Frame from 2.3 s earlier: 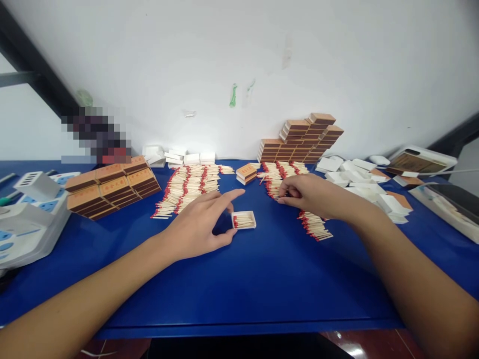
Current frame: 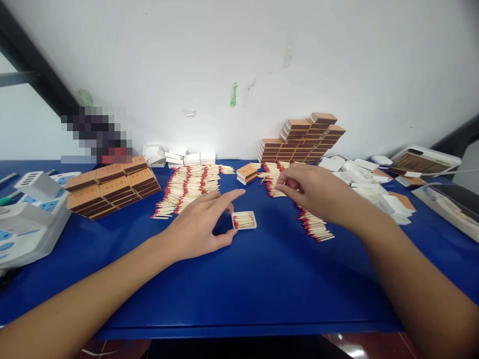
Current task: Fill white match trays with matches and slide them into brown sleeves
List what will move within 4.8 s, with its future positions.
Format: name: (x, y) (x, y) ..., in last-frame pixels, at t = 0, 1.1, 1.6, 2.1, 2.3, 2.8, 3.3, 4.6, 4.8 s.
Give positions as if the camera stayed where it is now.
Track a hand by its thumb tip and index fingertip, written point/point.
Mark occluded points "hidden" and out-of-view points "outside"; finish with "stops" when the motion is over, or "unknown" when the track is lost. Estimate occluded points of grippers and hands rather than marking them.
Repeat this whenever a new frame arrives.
red-tipped match: (280, 184) (279, 201) (281, 205) (248, 215) hidden hidden hidden hidden hidden
red-tipped match: hidden hidden hidden hidden hidden hidden (277, 200) (269, 202) (251, 214)
right hand: (279, 186)/(282, 192) (284, 201)/(288, 204) (282, 204)/(285, 205) (253, 213)/(258, 216) (249, 217)/(249, 220) (282, 197)/(283, 200) (282, 197)/(286, 201) (271, 200)/(281, 206) (257, 214)/(263, 218)

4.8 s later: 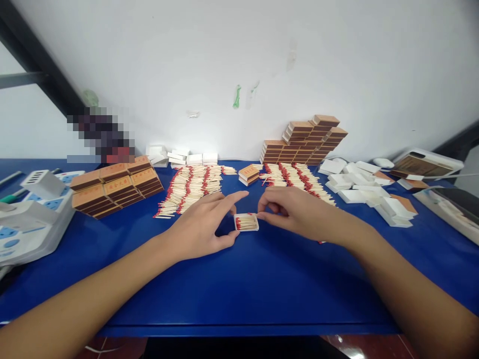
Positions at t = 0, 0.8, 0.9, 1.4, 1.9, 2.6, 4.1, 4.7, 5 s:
red-tipped match: hidden (278, 200) (278, 202) (276, 201) (253, 215) (248, 222) hidden hidden hidden
red-tipped match: hidden hidden hidden hidden hidden hidden hidden (277, 201) (258, 212)
right hand: (259, 214)/(264, 218) (282, 194)/(281, 198) (282, 194)/(281, 199) (277, 201)/(280, 203) (255, 212)/(263, 216) (257, 223)/(261, 227) (281, 201)/(285, 204) (281, 200)/(287, 205) (262, 211)/(269, 216)

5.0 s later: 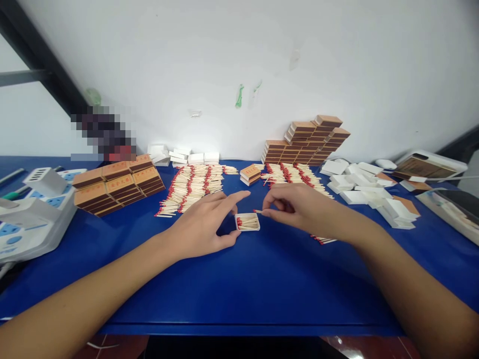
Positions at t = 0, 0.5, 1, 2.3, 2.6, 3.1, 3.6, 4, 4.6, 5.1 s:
right hand: (264, 211)/(271, 216) (260, 207)/(260, 211) (282, 197)/(282, 203) (276, 199)/(280, 205) (271, 201)/(276, 206) (258, 208)/(256, 212) (284, 195)/(285, 200) (288, 198)/(290, 202) (285, 193)/(282, 198) (277, 197)/(283, 203)

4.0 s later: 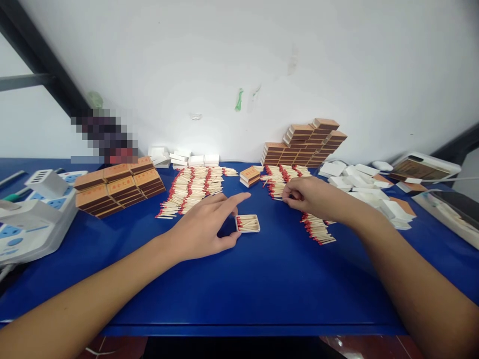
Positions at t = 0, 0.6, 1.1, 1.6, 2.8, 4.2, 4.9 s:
red-tipped match: hidden hidden hidden hidden (274, 198) (249, 222) hidden
right hand: (288, 200)/(290, 204) (284, 195)/(282, 199) (277, 199)/(282, 204) (253, 216)/(254, 219) (275, 197)/(283, 202) (257, 224)/(258, 226) (252, 223)/(251, 226)

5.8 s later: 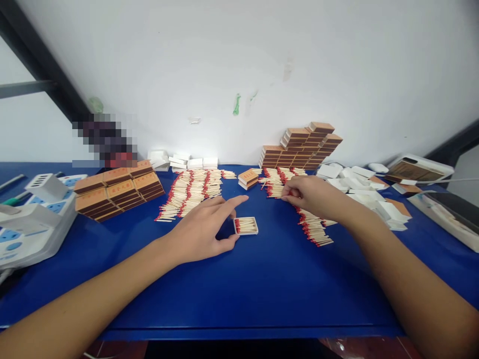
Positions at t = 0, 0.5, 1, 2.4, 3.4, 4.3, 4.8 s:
right hand: (286, 196)/(287, 201) (276, 199)/(280, 204) (276, 198)/(278, 203) (279, 194)/(277, 199) (276, 200)/(279, 204) (270, 203)/(279, 208) (249, 227)/(251, 231)

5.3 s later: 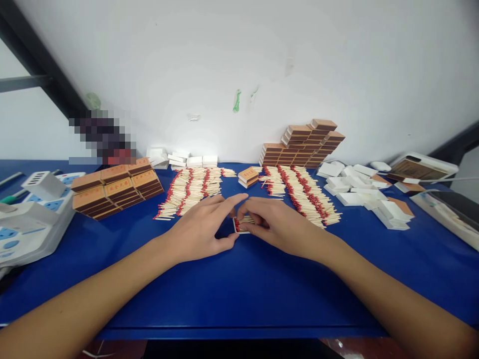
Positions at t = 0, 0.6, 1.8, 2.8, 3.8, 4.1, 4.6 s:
white match tray: (241, 225) (241, 225) (241, 225) (237, 206) (235, 208) (233, 208) (231, 212)
brown matchbox sleeve: (249, 176) (249, 176) (249, 176) (259, 204) (259, 205) (256, 205) (248, 210)
left hand: (235, 231)/(247, 197) (235, 232)/(248, 197) (237, 235)/(245, 204) (230, 216)/(231, 207) (231, 217)/(233, 206) (229, 219)/(232, 211) (237, 226)/(239, 199)
right hand: (243, 224)/(244, 225) (255, 225)/(245, 231) (256, 185)/(240, 170) (262, 215)/(256, 204) (261, 215)/(251, 202) (259, 217)/(251, 202) (253, 218)/(243, 204)

